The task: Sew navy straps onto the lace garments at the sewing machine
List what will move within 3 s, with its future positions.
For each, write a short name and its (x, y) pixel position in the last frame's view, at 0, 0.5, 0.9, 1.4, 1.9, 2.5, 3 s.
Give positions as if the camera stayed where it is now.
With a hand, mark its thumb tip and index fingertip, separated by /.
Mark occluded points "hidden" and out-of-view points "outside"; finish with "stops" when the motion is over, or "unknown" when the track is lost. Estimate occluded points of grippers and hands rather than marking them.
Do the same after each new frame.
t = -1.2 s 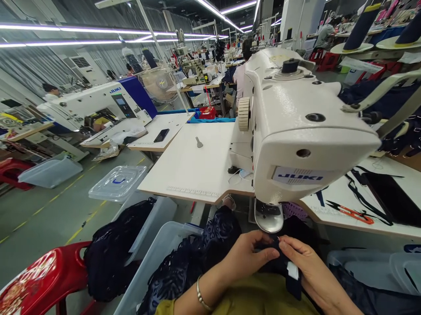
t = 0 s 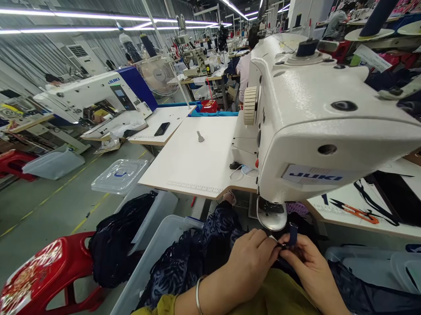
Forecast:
navy lace garment: (222, 232) (222, 232) (222, 232) (257, 244) (269, 246) (276, 248) (277, 245)
navy strap with slider: (288, 240) (299, 248) (293, 234) (279, 210) (279, 209) hidden hidden
left hand: (279, 249)/(277, 251) (277, 255)/(279, 252) (283, 243)/(280, 243) (279, 239)/(284, 224) (279, 230)/(279, 214) (281, 229)/(278, 209) (283, 231)/(277, 209)
right hand: (282, 248)/(282, 244) (286, 251)/(288, 259) (285, 238)/(283, 236) (279, 207)/(280, 199) unknown

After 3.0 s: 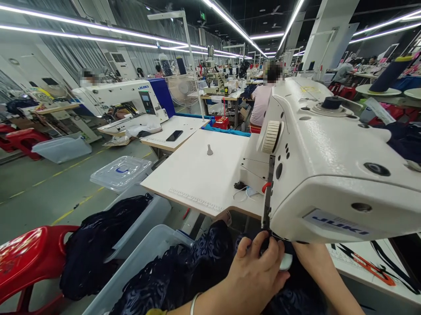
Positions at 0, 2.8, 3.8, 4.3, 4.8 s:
navy lace garment: (280, 289) (279, 306) (264, 292) (265, 281) (270, 288)
left hand: (288, 272)/(284, 244) (237, 247)/(247, 255) (279, 271)/(282, 259) (268, 267)/(277, 255) (268, 268)/(280, 257)
right hand: (296, 231)/(281, 232) outside/(313, 306) (287, 275)/(284, 280) (283, 249)/(289, 258) (297, 255)/(297, 252)

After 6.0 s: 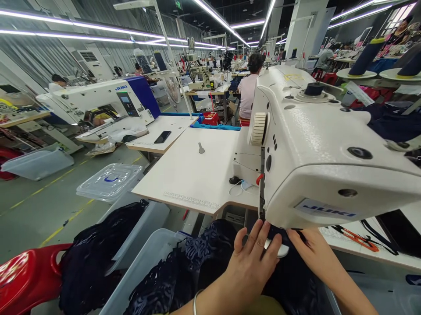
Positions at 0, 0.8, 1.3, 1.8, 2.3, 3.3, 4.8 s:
navy lace garment: (280, 280) (281, 276) (282, 274) (281, 269) (278, 277) (283, 267) (290, 268)
left hand: (274, 255)/(279, 237) (275, 255)/(276, 236) (276, 254)/(276, 237) (259, 249)/(265, 250) (250, 248)/(266, 240) (266, 256)/(276, 235) (270, 254)/(278, 247)
right hand: (287, 228)/(279, 228) (285, 227)/(278, 229) (290, 228)/(283, 221) (305, 261)/(305, 262) (282, 236)/(280, 238) (285, 221)/(283, 227) (398, 184)/(391, 191)

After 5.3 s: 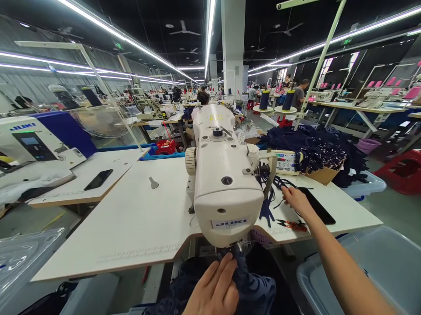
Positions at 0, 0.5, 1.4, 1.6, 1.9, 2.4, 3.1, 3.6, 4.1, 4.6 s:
navy lace garment: (250, 287) (247, 297) (250, 299) (247, 301) (247, 304) (244, 302) (245, 305) (244, 303) (250, 295) (250, 294)
navy strap with slider: (283, 186) (286, 197) (261, 240) (253, 243) (245, 247) (243, 247) (257, 251) (256, 250) (260, 239) (260, 240)
left hand: (233, 292)/(236, 290) (232, 300)/(237, 268) (238, 285)/(241, 269) (232, 287)/(239, 276) (233, 291)/(241, 277) (227, 283)/(236, 271) (232, 297)/(241, 281) (235, 290)/(241, 272) (236, 287)/(242, 269) (236, 289)/(242, 267)
right hand: (279, 188)/(281, 189) (282, 181)/(283, 190) (260, 214)/(257, 224) (258, 213)/(255, 224) (252, 220)/(249, 231) (242, 244)/(246, 252) (239, 250)/(243, 257) (240, 249)/(244, 257) (242, 244)/(245, 251) (241, 247)/(242, 254)

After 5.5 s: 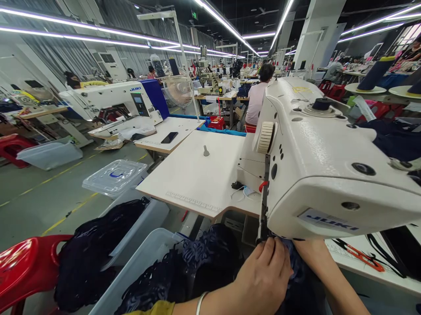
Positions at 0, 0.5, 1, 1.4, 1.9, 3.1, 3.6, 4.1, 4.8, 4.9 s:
navy lace garment: (295, 280) (295, 278) (294, 279) (296, 282) (297, 281) (280, 253) (272, 259) (250, 259) (219, 260) (219, 260)
navy strap with slider: hidden hidden hidden hidden hidden hidden (319, 235) (313, 240) (351, 261) (311, 265)
left hand: (293, 271)/(287, 246) (293, 270)/(287, 245) (291, 271)/(284, 245) (290, 274)/(285, 247) (292, 269)/(286, 245) (270, 258)/(259, 233) unknown

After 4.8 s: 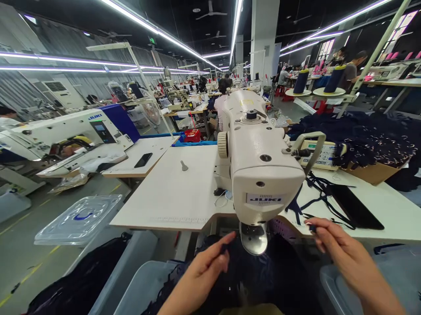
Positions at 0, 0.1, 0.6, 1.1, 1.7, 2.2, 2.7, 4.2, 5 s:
navy lace garment: (240, 280) (240, 280) (240, 280) (240, 280) (240, 280) (240, 280) (240, 280) (210, 265) (214, 262)
navy strap with slider: (306, 229) (280, 243) (266, 257) (267, 265) (275, 274) (270, 261) (279, 257) (261, 235) (263, 232)
left hand: (223, 253)/(228, 245) (244, 257)/(252, 264) (260, 266)/(262, 266) (259, 273)/(263, 285) (270, 288)/(274, 290) (267, 274)/(251, 272) (267, 271)/(259, 275) (258, 263)/(263, 249) (256, 262)/(267, 252)
right hand: (317, 228)/(308, 223) (291, 243)/(285, 243) (271, 260)/(269, 264) (269, 265)/(264, 271) (273, 252)/(271, 259) (273, 249)/(274, 249) (274, 264)/(273, 265) (264, 239)/(263, 237) (266, 235)/(272, 243)

